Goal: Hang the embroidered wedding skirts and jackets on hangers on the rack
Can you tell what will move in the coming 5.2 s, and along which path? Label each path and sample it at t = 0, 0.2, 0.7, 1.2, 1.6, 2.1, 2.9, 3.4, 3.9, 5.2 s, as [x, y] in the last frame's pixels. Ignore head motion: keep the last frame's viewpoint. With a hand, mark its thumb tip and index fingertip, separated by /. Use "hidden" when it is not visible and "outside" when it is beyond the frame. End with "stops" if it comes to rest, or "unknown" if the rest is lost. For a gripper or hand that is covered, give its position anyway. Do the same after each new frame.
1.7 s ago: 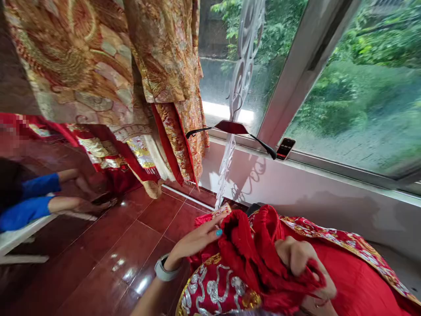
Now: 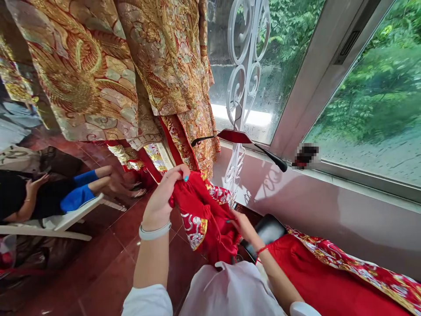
red embroidered pleated skirt: [207, 219] [211, 218] [227, 215] [230, 218] [237, 209] [232, 200] [228, 199] [235, 203] [238, 203] [240, 198]
left hand: [187, 176]/[179, 181] [170, 178]/[161, 184] [199, 212]/[204, 202] [194, 227]/[204, 212] [195, 199]/[202, 185] [183, 172]/[195, 164] [177, 161]/[191, 148] [210, 152]/[210, 144] [206, 149]/[212, 144] [207, 153]/[217, 147]
right hand: [230, 220]/[229, 217] [247, 205]/[248, 206] [245, 175]/[240, 182] [265, 170]/[263, 167] [276, 163]/[295, 146] [283, 153]/[281, 148] [285, 153]/[284, 147] [281, 160]/[278, 154] [277, 172]/[285, 154] [289, 160]/[287, 159]

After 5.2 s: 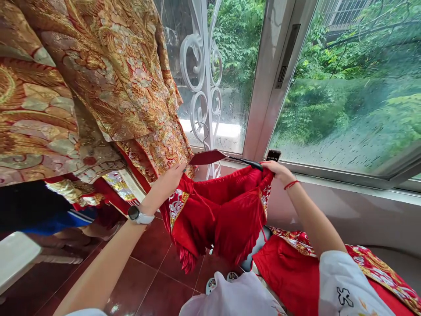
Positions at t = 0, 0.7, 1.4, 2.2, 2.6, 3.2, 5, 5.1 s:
red embroidered pleated skirt: [218, 215] [209, 213] [210, 204] [208, 204] [208, 204] [205, 203] [207, 200] [207, 200]
left hand: [178, 175]/[189, 166] [181, 178]/[187, 170] [192, 193]/[191, 183] [215, 236]/[218, 232] [213, 241]/[218, 233] [211, 236]/[214, 230] unknown
right hand: [257, 168]/[255, 168] [243, 169]/[234, 149] [220, 208]/[217, 206] [222, 230]/[220, 230] [217, 233]/[217, 232] [218, 207]/[219, 210] [243, 161]/[237, 151] [245, 155]/[237, 148]

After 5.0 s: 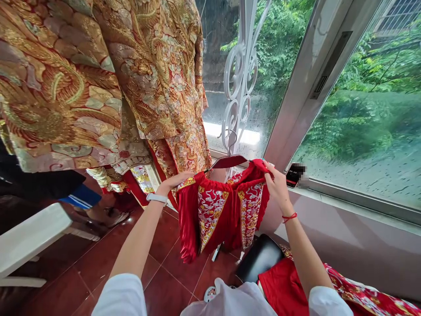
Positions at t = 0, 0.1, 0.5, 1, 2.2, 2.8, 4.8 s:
red embroidered pleated skirt: [224, 209] [223, 209] [222, 210] [223, 212] [224, 213] [224, 207] [223, 229]
right hand: [267, 174]/[261, 162] [270, 168]/[262, 159] [266, 169]/[256, 161] [260, 183]/[260, 164] [259, 181]/[259, 165] [227, 202]/[225, 199] [222, 199]/[229, 204]

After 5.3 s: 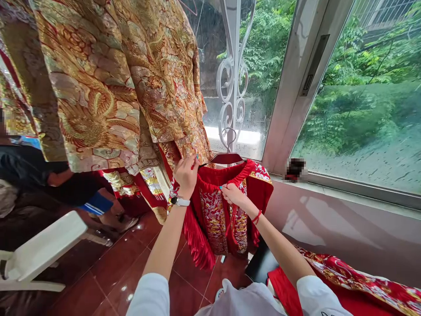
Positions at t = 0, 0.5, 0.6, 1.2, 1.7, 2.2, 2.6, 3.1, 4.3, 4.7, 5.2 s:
left hand: [196, 158]/[198, 156] [204, 166]/[206, 157] [209, 168]/[212, 156] [213, 183]/[218, 171] [240, 226]/[242, 238] [235, 210]/[233, 208] [224, 204]/[229, 207] [232, 204]/[231, 213] [223, 182]/[229, 175] [161, 179]/[161, 177] [146, 194]/[142, 194]
right hand: [216, 189]/[220, 194] [228, 193]/[237, 199] [228, 193]/[237, 199] [233, 193]/[243, 202] [223, 187]/[232, 193] [219, 183]/[230, 189] [235, 187]/[234, 195] [235, 191]/[228, 192] [235, 189]/[225, 195] [244, 186]/[241, 196] [255, 178]/[260, 187]

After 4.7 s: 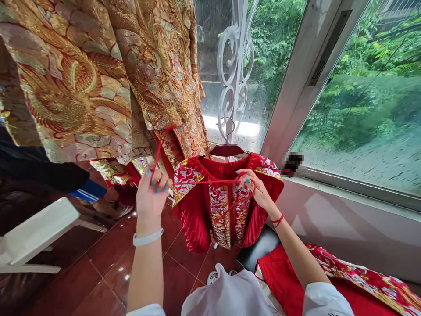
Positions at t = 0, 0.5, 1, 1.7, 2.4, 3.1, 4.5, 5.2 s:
left hand: [157, 171]/[156, 169] [140, 186]/[136, 185] [195, 192]/[194, 185] [226, 190]/[225, 196] [203, 180]/[205, 181] [224, 173]/[230, 166] [207, 176]/[204, 182] [190, 168]/[192, 171]
right hand: [246, 181]/[241, 190] [257, 172]/[261, 182] [251, 176]/[247, 177] [246, 177]/[243, 182] [255, 179]/[247, 178] [223, 172]/[221, 174] [246, 168]/[244, 172] [261, 156]/[259, 152]

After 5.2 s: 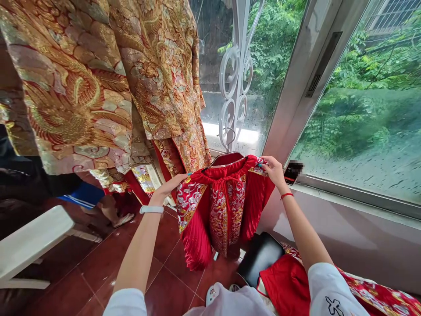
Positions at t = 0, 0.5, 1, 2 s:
left hand: [189, 177]/[191, 179] [187, 166]/[189, 167] [193, 183]/[185, 171] [173, 175]/[174, 173]
right hand: [261, 164]/[258, 160] [261, 157]/[257, 159] [258, 169]/[257, 157] [256, 169]/[246, 164]

